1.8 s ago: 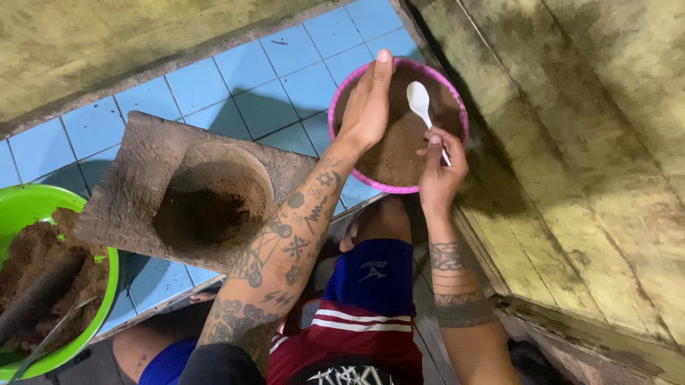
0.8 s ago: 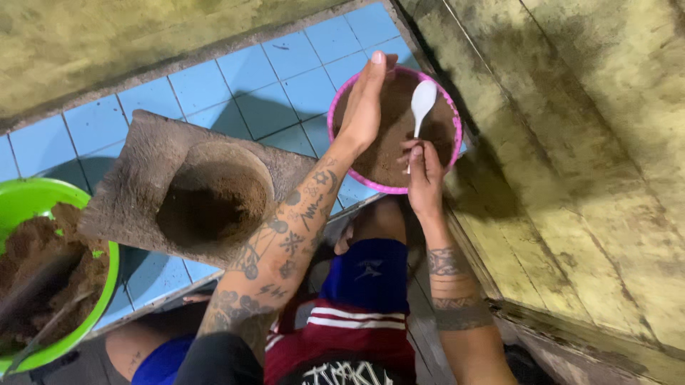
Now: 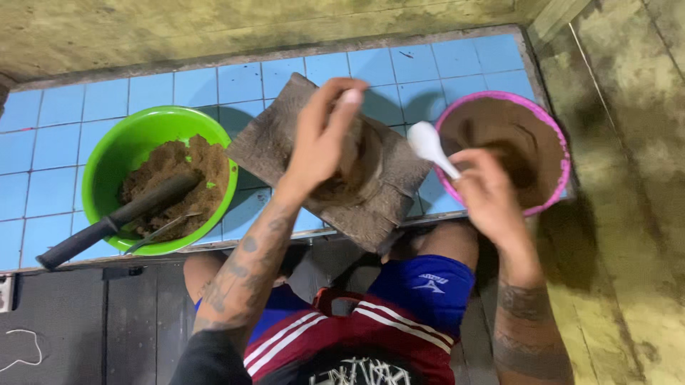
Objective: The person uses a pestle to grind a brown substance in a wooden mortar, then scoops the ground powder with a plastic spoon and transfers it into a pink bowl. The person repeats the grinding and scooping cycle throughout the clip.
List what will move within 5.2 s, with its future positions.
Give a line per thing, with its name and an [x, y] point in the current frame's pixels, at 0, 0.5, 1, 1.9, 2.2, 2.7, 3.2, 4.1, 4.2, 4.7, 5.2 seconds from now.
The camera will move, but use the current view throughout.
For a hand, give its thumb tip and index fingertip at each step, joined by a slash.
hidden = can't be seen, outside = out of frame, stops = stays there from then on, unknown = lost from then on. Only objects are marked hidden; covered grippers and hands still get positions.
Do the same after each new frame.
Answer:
white plastic spoon: [439, 156] [337, 172] [337, 173] [468, 165] [563, 156] [548, 150] [536, 139] [517, 149] [535, 137] stops
left hand: [353, 92]/[366, 83] [307, 114]/[321, 129] [299, 113]/[319, 123] [428, 108]/[447, 117] [573, 53]/[575, 104] [554, 83]/[536, 105] [551, 80]/[534, 107] [549, 80]/[519, 117] [549, 80]/[533, 110] [549, 81]/[537, 99] [551, 81]/[528, 117]
right hand: [463, 178]/[456, 161] [343, 174]/[354, 179] [349, 175]/[347, 174] [490, 177]/[476, 168] [588, 168]/[571, 162] [560, 165]/[551, 150] [542, 159]/[540, 143] [530, 171]/[517, 146] [542, 159]/[537, 139] [542, 167]/[539, 140] [540, 168]/[537, 138]

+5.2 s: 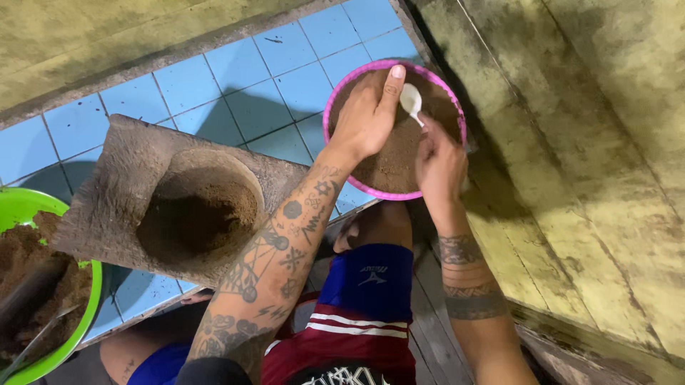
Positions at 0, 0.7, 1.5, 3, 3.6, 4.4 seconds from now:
white plastic spoon: [415, 114] [410, 127] [259, 199] [233, 219] [435, 161] [413, 123]
left hand: [398, 68]/[397, 103] [398, 68]/[404, 84] [98, 201]/[132, 177] [106, 174]/[178, 167] [413, 88]/[395, 114] [378, 84]/[380, 119]
right hand: [432, 143]/[420, 113] [424, 146]/[412, 127] [276, 208]/[265, 197] [250, 224]/[242, 213] [449, 173]/[439, 157] [426, 136]/[422, 121]

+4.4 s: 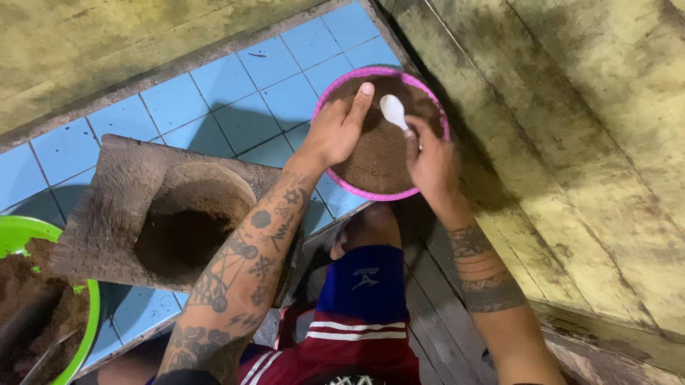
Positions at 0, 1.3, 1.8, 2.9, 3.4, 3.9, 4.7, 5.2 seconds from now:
white plastic spoon: [401, 122] [389, 128] [394, 131] [393, 126] [405, 121] [365, 134] [218, 233] [199, 238]
left hand: [366, 86]/[369, 120] [369, 86]/[373, 125] [370, 84]/[371, 133] [365, 84]/[372, 110] [359, 69]/[377, 97] [180, 75]/[282, 87] [53, 209]/[123, 176] [63, 213]/[134, 180]
right hand: [415, 134]/[410, 120] [398, 137]/[392, 134] [400, 141]/[397, 137] [404, 141]/[398, 134] [416, 132]/[417, 125] [390, 152]/[384, 148] [226, 224]/[245, 229] [209, 235]/[212, 230]

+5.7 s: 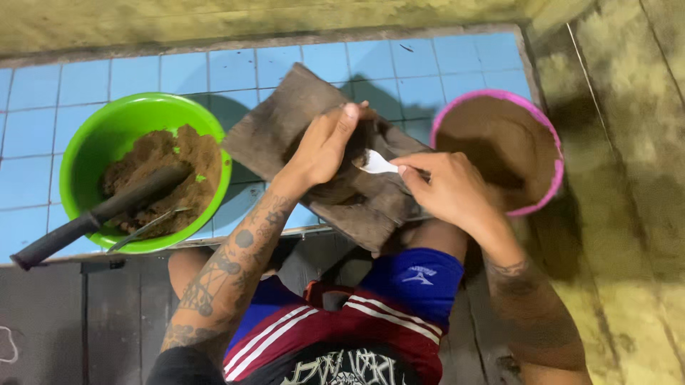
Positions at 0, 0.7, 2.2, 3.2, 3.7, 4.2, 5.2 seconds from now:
white plastic spoon: [385, 166] [565, 164] [510, 152] [521, 143] [531, 138] [515, 153] [534, 144]
left hand: [351, 103]/[377, 114] [525, 86]/[518, 124] [525, 82]/[515, 126] [525, 83]/[513, 127] [524, 84]/[514, 127] stops
right hand: [401, 170]/[389, 163] [587, 177]/[570, 169] [533, 171]/[511, 153] [540, 153]/[528, 152] [544, 149]/[540, 147] [516, 164]/[512, 164] [544, 157]/[543, 155]

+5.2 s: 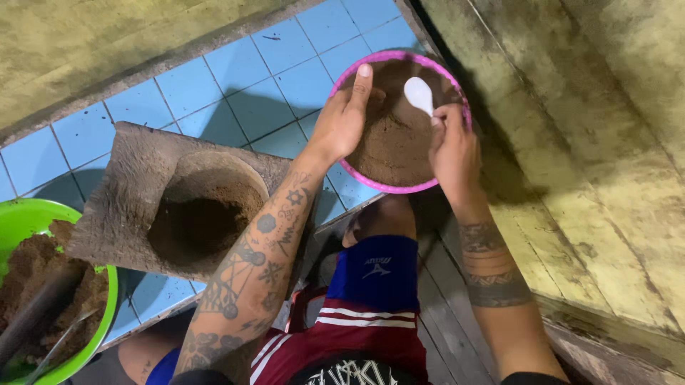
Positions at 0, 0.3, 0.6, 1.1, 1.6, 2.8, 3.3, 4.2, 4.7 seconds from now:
white plastic spoon: [426, 107] [433, 109] [425, 121] [246, 222] [248, 202] [257, 214] [423, 146] [417, 113] [412, 121]
left hand: [363, 65]/[388, 99] [350, 59]/[383, 85] [333, 64]/[377, 100] [132, 211]/[160, 176] [82, 222]/[132, 186] [122, 186]/[190, 173] [359, 65]/[380, 91] [385, 65]/[379, 90] [383, 69]/[385, 111]
right hand: [439, 117]/[438, 116] [460, 142]/[446, 119] [437, 137]/[438, 133] [263, 228]/[260, 223] [262, 204]/[278, 210] [269, 216]/[264, 207] [443, 151]/[429, 141] [434, 130]/[428, 125] [429, 124]/[423, 126]

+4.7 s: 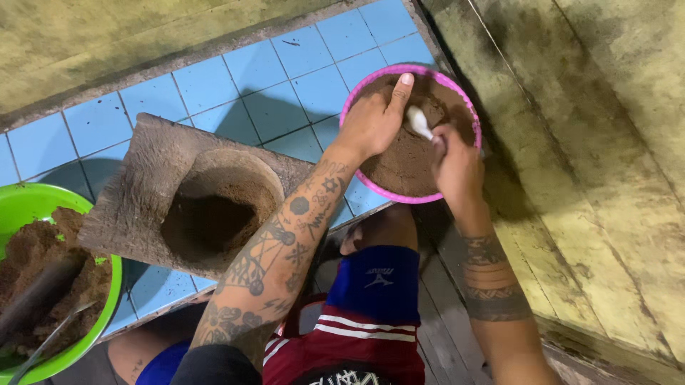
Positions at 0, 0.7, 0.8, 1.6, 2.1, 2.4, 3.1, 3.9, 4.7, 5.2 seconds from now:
white plastic spoon: [425, 130] [419, 152] [423, 148] [397, 116] [401, 108] [404, 105] [439, 95] [443, 126] [440, 151] [429, 159]
left hand: [409, 78]/[403, 119] [410, 78]/[390, 119] [409, 78]/[394, 120] [379, 54]/[386, 101] [379, 51]/[380, 99] [380, 50]/[392, 92] [379, 50]/[387, 74] [381, 52]/[393, 84] stops
right hand: [442, 135]/[435, 137] [430, 168]/[426, 163] [430, 167]/[427, 159] [412, 117]/[414, 120] [416, 105]/[414, 113] [420, 103]/[411, 108] [455, 97]/[446, 95] [457, 138]/[451, 132] [439, 168]/[442, 161] [426, 174]/[430, 167]

